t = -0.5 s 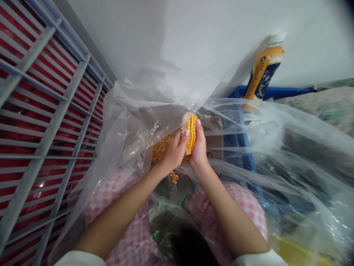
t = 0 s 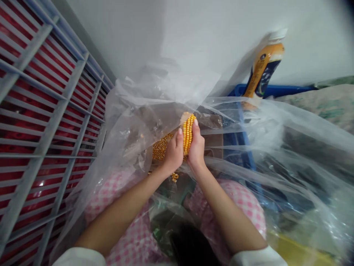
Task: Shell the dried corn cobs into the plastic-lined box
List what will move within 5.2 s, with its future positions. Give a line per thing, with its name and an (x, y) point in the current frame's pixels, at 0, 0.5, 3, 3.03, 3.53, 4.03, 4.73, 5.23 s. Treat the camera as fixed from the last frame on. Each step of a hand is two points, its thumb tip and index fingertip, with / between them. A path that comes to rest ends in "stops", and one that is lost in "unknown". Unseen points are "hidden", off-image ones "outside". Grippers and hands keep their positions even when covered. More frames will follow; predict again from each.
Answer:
partly shelled yellow corn cob: (188, 132) (185, 130) (179, 131) stops
left hand: (180, 130)/(188, 133) (180, 122)/(186, 126) (172, 113)/(176, 118) (171, 113)/(176, 118) (171, 113)/(177, 121) (170, 113)/(175, 124) (174, 116)/(181, 121) (171, 116)/(177, 123)
right hand: (195, 124)/(182, 129) (192, 122)/(182, 131) (176, 129)/(185, 141) (176, 129)/(185, 141) (176, 130)/(184, 141) (174, 130)/(184, 141) (181, 125)/(184, 138) (178, 127)/(184, 140)

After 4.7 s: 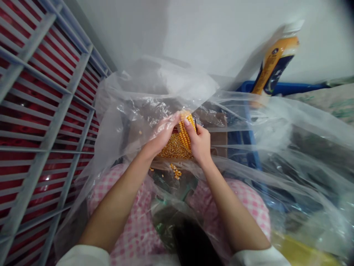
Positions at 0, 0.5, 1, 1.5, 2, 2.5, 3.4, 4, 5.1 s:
partly shelled yellow corn cob: (186, 129) (185, 129) (186, 129) (185, 129) (187, 130) (186, 129) (188, 129) (187, 128) (181, 122)
right hand: (186, 122)/(189, 135) (183, 123)/(189, 137) (192, 120)/(192, 138) (190, 120)/(191, 137) (193, 118)/(190, 135) (193, 119)/(190, 135) (195, 117)/(187, 132) (194, 118)/(190, 135) (186, 121)/(182, 135)

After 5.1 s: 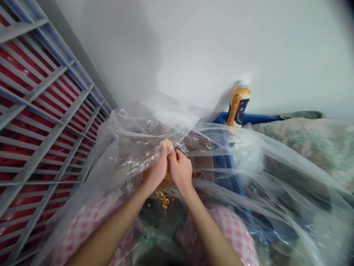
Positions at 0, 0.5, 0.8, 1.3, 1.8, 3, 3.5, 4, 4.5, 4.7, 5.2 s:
partly shelled yellow corn cob: (168, 149) (170, 152) (174, 155) (173, 157) (175, 158) (186, 171) (187, 170) (190, 168) (189, 164) (190, 161) (181, 165)
left hand: (165, 145)/(169, 148) (162, 145)/(169, 145) (162, 142)/(166, 142) (167, 144)/(170, 144) (169, 144)/(169, 144) (176, 153)/(174, 152) (187, 172)/(181, 151) (176, 172)/(178, 171) (147, 210)/(139, 212) (134, 195)/(124, 198) (149, 164)/(146, 166)
right hand: (171, 149)/(169, 161) (171, 149)/(172, 160) (180, 145)/(178, 160) (179, 145)/(175, 161) (181, 146)/(172, 157) (186, 156)/(179, 167) (191, 154)/(180, 155) (195, 153)/(184, 156) (193, 150)/(181, 154) (194, 147)/(183, 152) (183, 148)/(170, 151)

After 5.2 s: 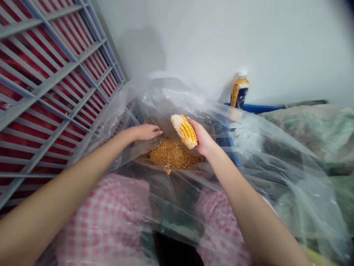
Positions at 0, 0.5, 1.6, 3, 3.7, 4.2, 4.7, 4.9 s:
partly shelled yellow corn cob: (184, 131) (180, 137) (180, 138) (184, 133) stops
left hand: (162, 133)/(159, 137) (175, 122)/(176, 133) (180, 132)/(173, 143) (180, 131)/(179, 137) (180, 130)/(177, 140) (180, 132)/(178, 139) (179, 130)/(176, 142) (177, 129)/(175, 139)
right hand: (186, 118)/(176, 121) (183, 121)/(174, 130) (182, 124)/(179, 137) (187, 121)/(183, 133) stops

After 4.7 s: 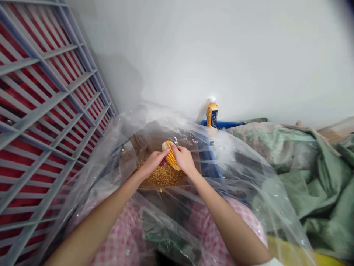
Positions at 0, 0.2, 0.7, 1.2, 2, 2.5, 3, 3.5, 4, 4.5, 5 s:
partly shelled yellow corn cob: (171, 154) (172, 153) (171, 154) (171, 154) (171, 155) (172, 154) (169, 150) (165, 145) (166, 146) (167, 153) (166, 150)
small thin metal pick tool: hidden hidden hidden hidden hidden hidden hidden (177, 144) (176, 146) (179, 155) (175, 153)
left hand: (170, 150)/(167, 161) (167, 149)/(166, 158) (171, 150)/(167, 161) (169, 149)/(166, 162) (171, 152)/(166, 164) (172, 151)/(168, 162) (172, 151)/(174, 149) (171, 153)/(168, 147) (173, 155)/(166, 151) (171, 162)/(166, 156) (171, 160)/(166, 156)
right hand: (172, 143)/(172, 155) (174, 141)/(172, 154) (174, 143)/(172, 154) (174, 143)/(170, 153) (173, 144)/(170, 154) (175, 143)/(172, 153) (174, 143)/(171, 151) (178, 146)/(179, 151) (178, 153)/(180, 156) (179, 155)/(180, 161) (175, 154)/(176, 159)

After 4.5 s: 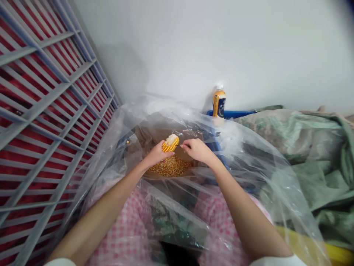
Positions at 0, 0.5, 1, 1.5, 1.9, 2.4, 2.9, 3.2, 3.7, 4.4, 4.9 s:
partly shelled yellow corn cob: (170, 143) (169, 141) (168, 144) (171, 150) (169, 144) (171, 148) (167, 147) (170, 146) (172, 150) (172, 155) (169, 145)
small thin metal pick tool: (182, 146) (178, 144) (175, 148) (180, 152) (183, 142) (181, 147) (179, 147) (181, 146) (180, 149) (179, 155) (179, 147)
left hand: (174, 152)/(169, 147) (175, 150)/(169, 146) (171, 152)/(165, 149) (174, 158)/(172, 156) (172, 151)/(172, 148) (173, 156)/(171, 151) (172, 155)/(169, 153) (173, 154)/(170, 150) (171, 158)/(168, 151) (168, 164)/(169, 156) (172, 154)/(168, 149)
right hand: (182, 145)/(184, 152) (179, 145)/(179, 149) (176, 149)/(178, 152) (183, 153)/(183, 157) (186, 143)/(187, 151) (182, 147)/(182, 152) (184, 148)/(183, 152) (183, 146)/(185, 153) (181, 148)/(182, 155) (184, 155)/(183, 158) (180, 149)/(181, 153)

